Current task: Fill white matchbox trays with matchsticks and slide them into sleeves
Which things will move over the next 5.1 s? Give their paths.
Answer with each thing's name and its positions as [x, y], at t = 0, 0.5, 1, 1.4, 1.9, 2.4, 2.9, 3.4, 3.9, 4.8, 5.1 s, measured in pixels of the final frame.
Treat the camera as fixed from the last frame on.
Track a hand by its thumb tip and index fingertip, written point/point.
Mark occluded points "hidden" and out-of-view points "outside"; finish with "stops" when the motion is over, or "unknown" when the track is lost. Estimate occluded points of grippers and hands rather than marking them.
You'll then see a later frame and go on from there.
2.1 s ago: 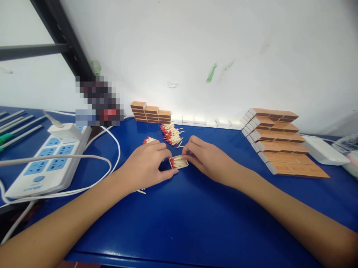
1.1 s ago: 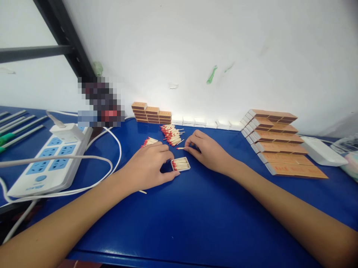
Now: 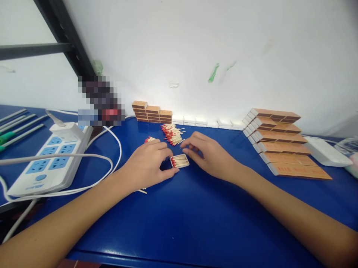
white matchbox tray: [180, 162] [181, 163] [181, 163] [180, 162] [180, 163] [181, 164] [180, 167] [182, 165] [182, 166] [177, 149] [175, 144]
orange matchbox sleeve: [166, 112] [166, 112] [166, 112] [166, 112] [166, 112] [166, 112] [166, 112] [166, 112] [166, 112] [196, 119] [195, 142]
small bunch of matchsticks: hidden [182, 147] [185, 150] [185, 151] [180, 159] [180, 161] hidden hidden hidden hidden hidden
left hand: [177, 169]/[170, 161] [177, 170]/[170, 163] [178, 170]/[170, 163] [177, 170]/[171, 163] [178, 170]/[170, 164] [178, 171]/[171, 164] [179, 172]/[171, 166] [179, 173]/[172, 165] [179, 174]/[173, 166] [176, 157]/[169, 153] [175, 151]/[168, 147]
right hand: [186, 151]/[181, 151] [187, 146]/[186, 149] [189, 148]/[190, 150] [190, 149]/[191, 152] [186, 161]/[187, 164] [185, 160]/[187, 163] [182, 162]/[184, 163] [193, 144]/[194, 146] [182, 118]/[183, 121] [197, 117]/[203, 127] [199, 139]/[202, 149]

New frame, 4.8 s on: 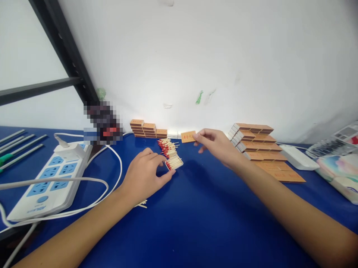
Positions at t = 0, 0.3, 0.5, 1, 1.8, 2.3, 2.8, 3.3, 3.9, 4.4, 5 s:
white matchbox tray: [175, 163] [173, 159] [174, 158] [175, 157] [180, 162] [180, 172] hidden hidden hidden hidden hidden
orange matchbox sleeve: [189, 137] [189, 157] [191, 156] [192, 155] [193, 157] [186, 170] [190, 169] [234, 150] [266, 137] [266, 137] [258, 135]
left hand: [174, 170]/[167, 168] [173, 165]/[166, 161] [172, 164]/[167, 158] [174, 164]/[168, 157] [178, 170]/[173, 159] [186, 185]/[178, 165] [187, 184]/[178, 166] [178, 170]/[179, 166] [178, 170]/[179, 165] [177, 171]/[179, 166] [177, 172]/[179, 168]
right hand: [189, 135]/[195, 143] [193, 154]/[196, 162] [194, 152]/[195, 160] [196, 151]/[197, 161] [197, 151]/[196, 161] [192, 161]/[178, 154] [192, 161]/[181, 160] unknown

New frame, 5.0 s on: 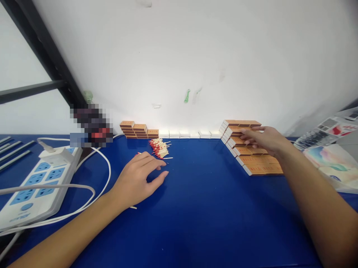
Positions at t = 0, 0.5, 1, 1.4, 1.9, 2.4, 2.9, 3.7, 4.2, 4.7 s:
orange matchbox sleeve: [245, 130] [242, 130] [240, 129] stops
white matchbox tray: hidden hidden hidden hidden [181, 143] [167, 171] [174, 172] [173, 179] [172, 180] [175, 187]
red-tipped matchstick: [168, 158] [168, 158] [168, 158] [168, 158] [168, 158] [166, 158] [170, 160] [172, 178] [172, 182] [176, 192]
left hand: [165, 171]/[166, 167] [166, 172]/[167, 168] [166, 173]/[167, 168] [165, 174]/[163, 177] [164, 172]/[161, 169] [165, 181]/[161, 171] [174, 186]/[173, 171] [170, 187]/[167, 177] [171, 187]/[167, 179] [172, 194]/[168, 184]

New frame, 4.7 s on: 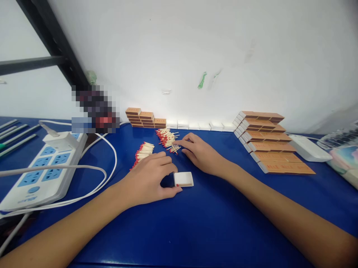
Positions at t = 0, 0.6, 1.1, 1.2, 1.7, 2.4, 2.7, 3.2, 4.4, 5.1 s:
white matchbox tray: [183, 179] [181, 176] [180, 173] [181, 173] [181, 174] [180, 172] [180, 173] [181, 174] [180, 171] [179, 171]
red-tipped matchstick: hidden [187, 159] [188, 160] [188, 160] [191, 162] [181, 171] [180, 175] hidden hidden hidden
small bunch of matchsticks: [175, 148] [189, 156] [190, 155] [190, 155] [187, 155] [187, 155] [187, 155] [187, 155] [188, 155] [182, 164]
left hand: [180, 187]/[176, 177] [178, 183]/[174, 174] [178, 182]/[173, 172] [178, 181]/[173, 172] [178, 181]/[174, 172] [178, 178]/[174, 171] [179, 179]/[174, 171] [178, 182]/[173, 173] [178, 178]/[173, 170] [177, 178]/[171, 170]
right hand: [184, 150]/[174, 146] [195, 154]/[196, 157] [199, 153]/[200, 158] [198, 155]/[199, 160] [194, 161]/[188, 162] [185, 170]/[186, 175] [186, 174]/[186, 178] [200, 159]/[202, 160] [189, 160]/[189, 159] [190, 161]/[190, 164]

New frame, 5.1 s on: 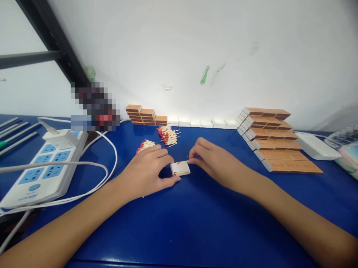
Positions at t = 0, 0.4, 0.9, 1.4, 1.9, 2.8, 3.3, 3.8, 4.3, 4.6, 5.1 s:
white matchbox tray: [180, 168] [182, 172] [182, 174] [178, 167] [175, 164] stops
small bunch of matchsticks: hidden hidden [171, 146] [178, 148] [179, 149] hidden hidden hidden hidden hidden hidden
left hand: [178, 176]/[172, 168] [179, 180]/[173, 171] [179, 182]/[173, 172] [176, 175]/[169, 167] [173, 171]/[166, 164] stops
right hand: [191, 159]/[191, 162] [184, 149]/[179, 148] [174, 146]/[173, 148] [184, 148]/[184, 149] [184, 148]/[183, 149] [182, 147]/[182, 149] [176, 147]/[172, 147] [176, 147]/[171, 146] [178, 148]/[176, 148] [181, 148]/[180, 149] [176, 151]/[174, 151]

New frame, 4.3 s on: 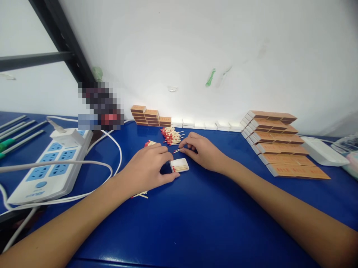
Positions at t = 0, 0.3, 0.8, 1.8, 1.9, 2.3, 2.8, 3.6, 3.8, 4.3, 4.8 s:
small bunch of matchsticks: hidden hidden hidden hidden hidden [176, 146] [179, 150] [180, 151] [181, 151] [181, 152] [178, 163]
right hand: [182, 149]/[180, 150] [185, 149]/[184, 150] [180, 152]/[178, 153] [182, 149]/[178, 148] [182, 148]/[178, 146] [182, 147]/[179, 147] [183, 150]/[184, 150] [183, 150]/[185, 153] [184, 149]/[186, 152] [185, 151]/[187, 154] [183, 160]/[184, 164]

